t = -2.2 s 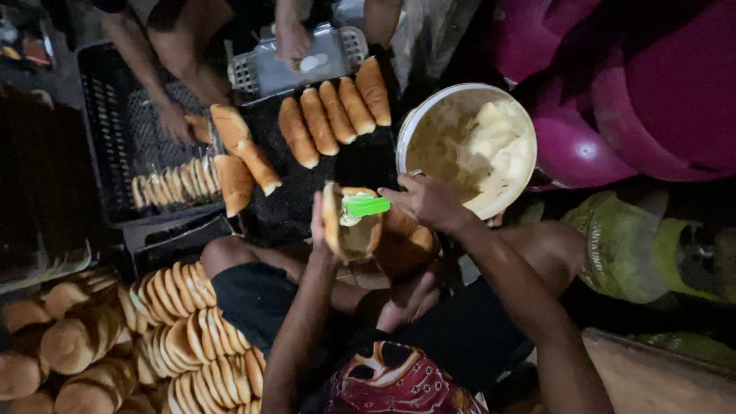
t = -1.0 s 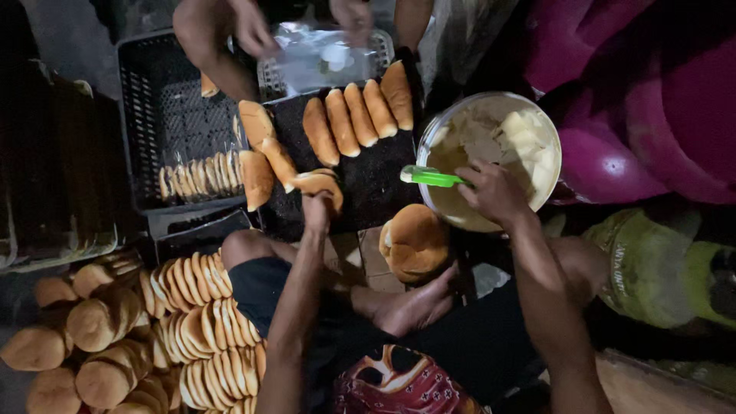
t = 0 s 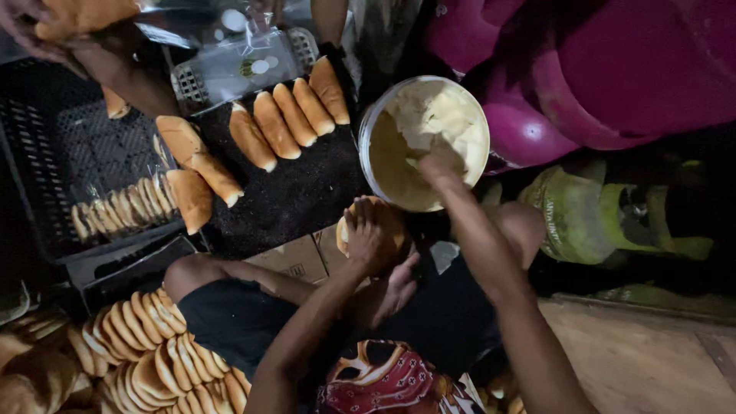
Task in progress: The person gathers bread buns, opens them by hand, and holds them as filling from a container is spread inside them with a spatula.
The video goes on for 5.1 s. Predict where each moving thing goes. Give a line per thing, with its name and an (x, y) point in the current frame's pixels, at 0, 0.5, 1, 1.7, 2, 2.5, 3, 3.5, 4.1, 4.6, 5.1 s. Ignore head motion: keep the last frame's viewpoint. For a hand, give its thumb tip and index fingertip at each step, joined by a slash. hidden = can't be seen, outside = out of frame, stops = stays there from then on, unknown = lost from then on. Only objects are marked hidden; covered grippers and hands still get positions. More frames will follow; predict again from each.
green spatula: (414, 163) (406, 178) (343, 210) (374, 170) (372, 171) (389, 156) (409, 148) (392, 162) (367, 182) (343, 201) (367, 165)
golden bread bun: (370, 230) (315, 217) (312, 223) (266, 194) (275, 207) (231, 158) (245, 136) (261, 140) stops
golden bread bun: hidden (362, 251) (362, 251) (362, 251) (362, 251) (362, 251) (362, 251) (366, 244) (328, 217) (307, 211) (267, 197)
left hand: (399, 240)/(377, 203) (326, 206)/(318, 201) (297, 198)/(325, 195) (281, 200)/(272, 183) (290, 210)/(288, 190) (238, 165)/(220, 161) (278, 156)/(251, 146) (386, 257)/(372, 226) (304, 195)/(326, 191) (292, 197)/(309, 193) (275, 196)/(270, 186)
right hand: (423, 167)/(428, 165) (430, 176)/(424, 174) (365, 209)/(354, 200) (402, 181)/(394, 169) (401, 177)/(397, 161) (413, 163)/(412, 149) (424, 158)/(427, 148) (407, 186)/(406, 181) (400, 188)/(395, 177) (366, 198)/(355, 191) (402, 176)/(393, 166)

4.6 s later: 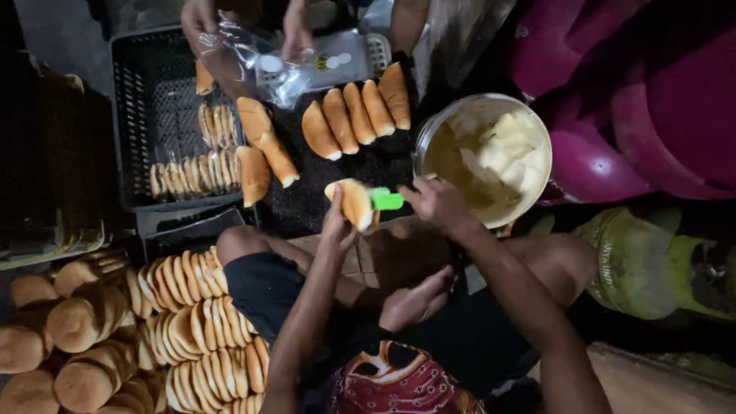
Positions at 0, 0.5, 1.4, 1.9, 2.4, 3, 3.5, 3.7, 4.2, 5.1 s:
green spatula: (386, 200) (416, 170) (506, 133) (509, 148) (516, 139) stops
golden bread bun: (351, 204) (316, 184) (316, 122) stops
stack of bread buns: (170, 283) (170, 283) (170, 283) (170, 283) (170, 283) (175, 261) (180, 254) (158, 263) (213, 281) (312, 260)
stack of bread buns: (208, 273) (208, 273) (208, 273) (208, 273) (208, 273) (208, 273) (208, 273) (208, 273) (208, 273) (243, 247)
left hand: (338, 189)/(354, 188) (322, 185)/(319, 175) (321, 151)/(314, 142) (262, 265)/(253, 252) (268, 303)/(252, 306) (254, 236)/(206, 246) (240, 246)/(200, 247) (228, 255)/(184, 264) (348, 289)/(349, 289) (270, 238)/(250, 241)
right hand: (409, 202)/(399, 192) (448, 187)/(441, 175) (510, 150)/(514, 136) (522, 156)/(523, 150) (429, 204)/(427, 173) (453, 239)/(450, 211) (461, 241)/(458, 212) (450, 237)/(450, 207) (393, 231)/(383, 213) (400, 222)/(399, 193)

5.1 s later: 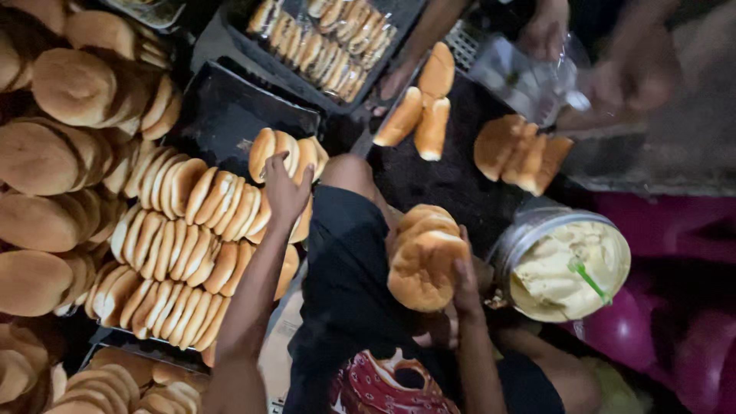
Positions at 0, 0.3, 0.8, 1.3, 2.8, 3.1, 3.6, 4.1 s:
stack of bread buns: (427, 258) (428, 241) stops
stack of bread buns: (286, 156) (290, 157) (265, 143) (456, 266) (450, 283) stops
left hand: (314, 168)/(290, 154) (337, 168)/(295, 143) (272, 142)/(233, 145) (421, 272)/(436, 273) (275, 198)/(256, 181) (259, 216)/(244, 203) (269, 219)/(257, 208) (265, 218)/(254, 208)
right hand: (461, 261)/(460, 231) (484, 267)/(482, 251) (506, 310)/(496, 285) (543, 321)/(507, 262) (476, 179)/(496, 188) (470, 178)/(473, 180) (475, 175)/(479, 182) (463, 186)/(454, 190)

